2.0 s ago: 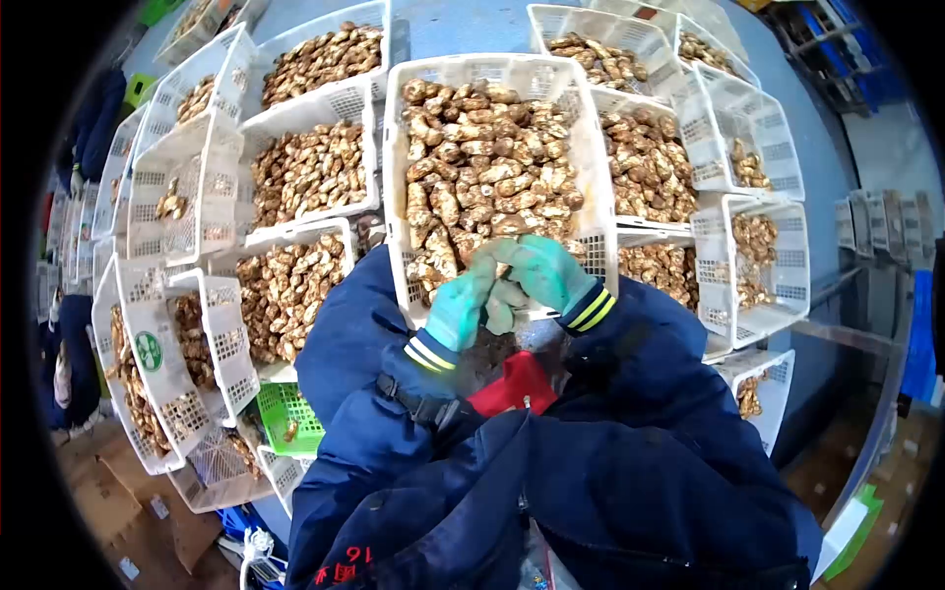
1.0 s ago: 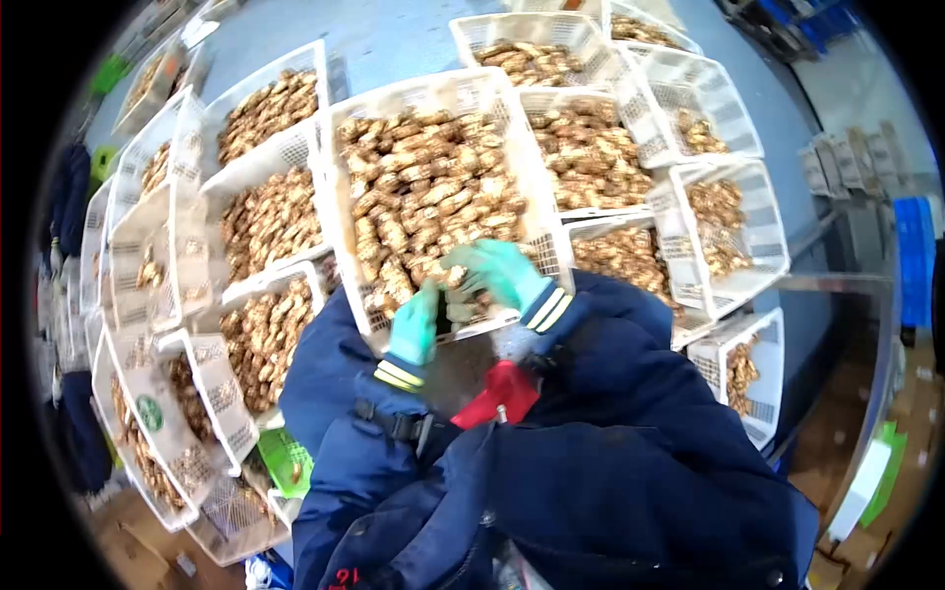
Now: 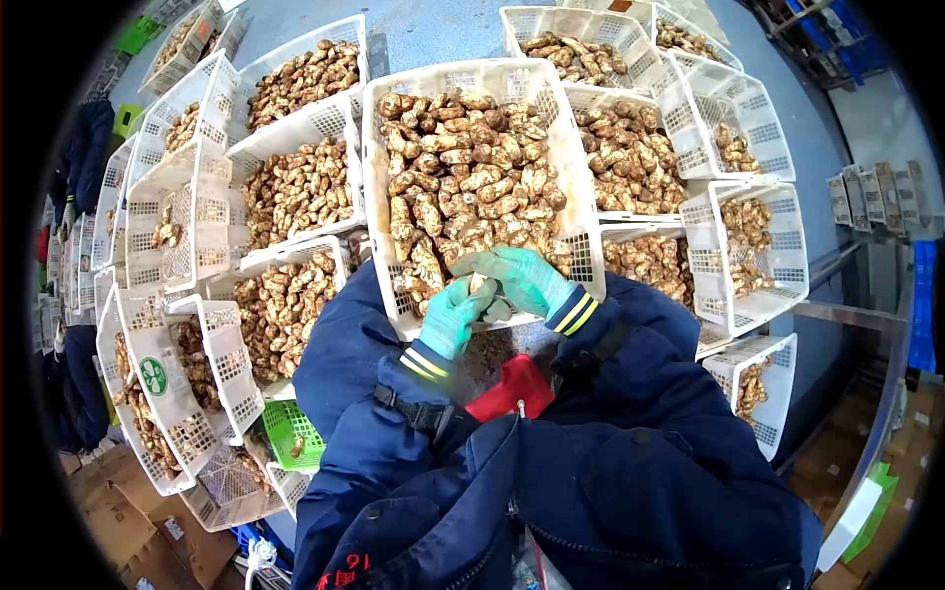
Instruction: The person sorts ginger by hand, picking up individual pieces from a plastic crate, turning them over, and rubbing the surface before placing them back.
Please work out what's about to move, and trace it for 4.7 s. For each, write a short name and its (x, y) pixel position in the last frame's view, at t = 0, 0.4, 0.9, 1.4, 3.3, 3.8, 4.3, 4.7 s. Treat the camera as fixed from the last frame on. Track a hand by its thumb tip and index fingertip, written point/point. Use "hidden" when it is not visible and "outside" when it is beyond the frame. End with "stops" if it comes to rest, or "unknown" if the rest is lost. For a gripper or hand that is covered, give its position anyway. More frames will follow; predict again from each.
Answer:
small pale ginger piece: (477, 282) (472, 281) (464, 257) (457, 259) (473, 193) hidden hidden hidden
left hand: (487, 287)/(494, 283) (481, 292)/(483, 278) (476, 280)/(481, 278) (473, 278)/(480, 281) (505, 308)/(497, 328) (505, 318)/(503, 318) (502, 306)/(507, 321) (492, 301)/(495, 305)
right hand: (482, 262)/(461, 268) (477, 265)/(459, 268) (497, 240)/(479, 247) (489, 254)/(474, 256) (472, 220)/(496, 221) (494, 193)/(490, 184) (476, 167)/(471, 150) (434, 160)/(433, 140)

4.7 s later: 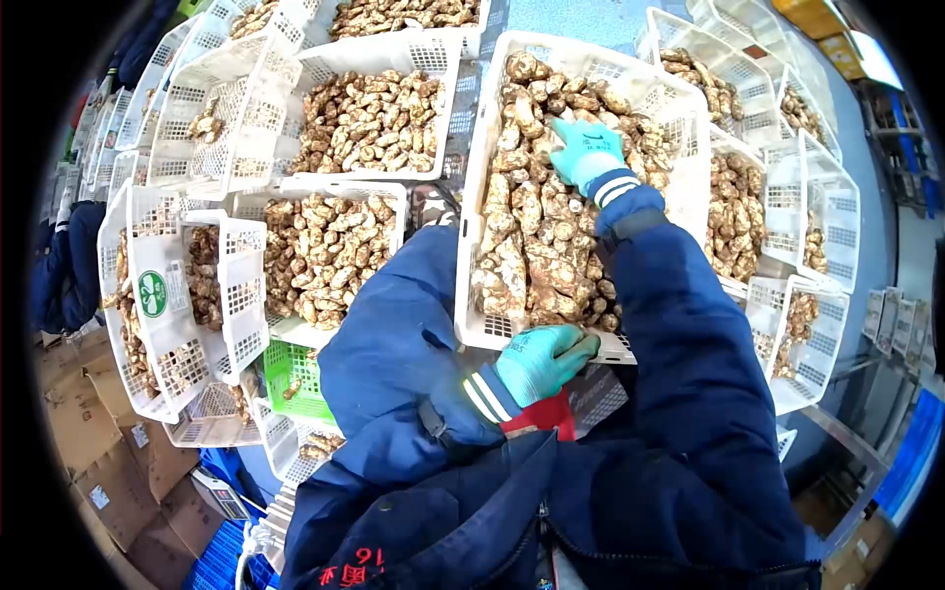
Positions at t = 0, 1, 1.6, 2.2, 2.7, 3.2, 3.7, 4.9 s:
plump brown ginger piece: hidden (570, 281) (585, 291) (762, 119) hidden hidden hidden hidden
long thick ginger piece: (502, 274) (502, 274) (502, 274) (502, 274) (502, 274) (509, 269) (552, 268) (540, 276)
left hand: (592, 351)/(588, 350) (579, 313)/(559, 263) (585, 332)/(571, 268) (595, 365)/(598, 353) (580, 414)/(576, 394) (574, 391)/(572, 383) (525, 285)/(549, 274) (547, 275)/(567, 260)
right hand: (558, 151)/(562, 126) (615, 294)/(611, 267) (584, 299)/(604, 315) (722, 127)/(699, 119) (510, 251)/(545, 244) (520, 281)/(538, 247) (582, 348)/(584, 279) (558, 344)/(568, 326)

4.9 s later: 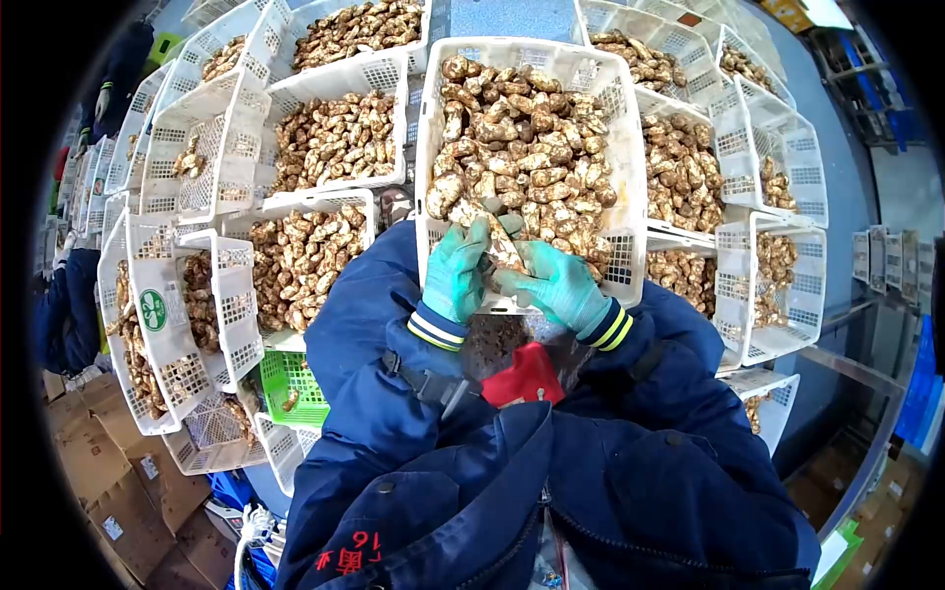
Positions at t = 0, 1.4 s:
long thick ginger piece: (484, 230) (492, 255)
left hand: (478, 216)/(499, 206) (495, 252)/(494, 229)

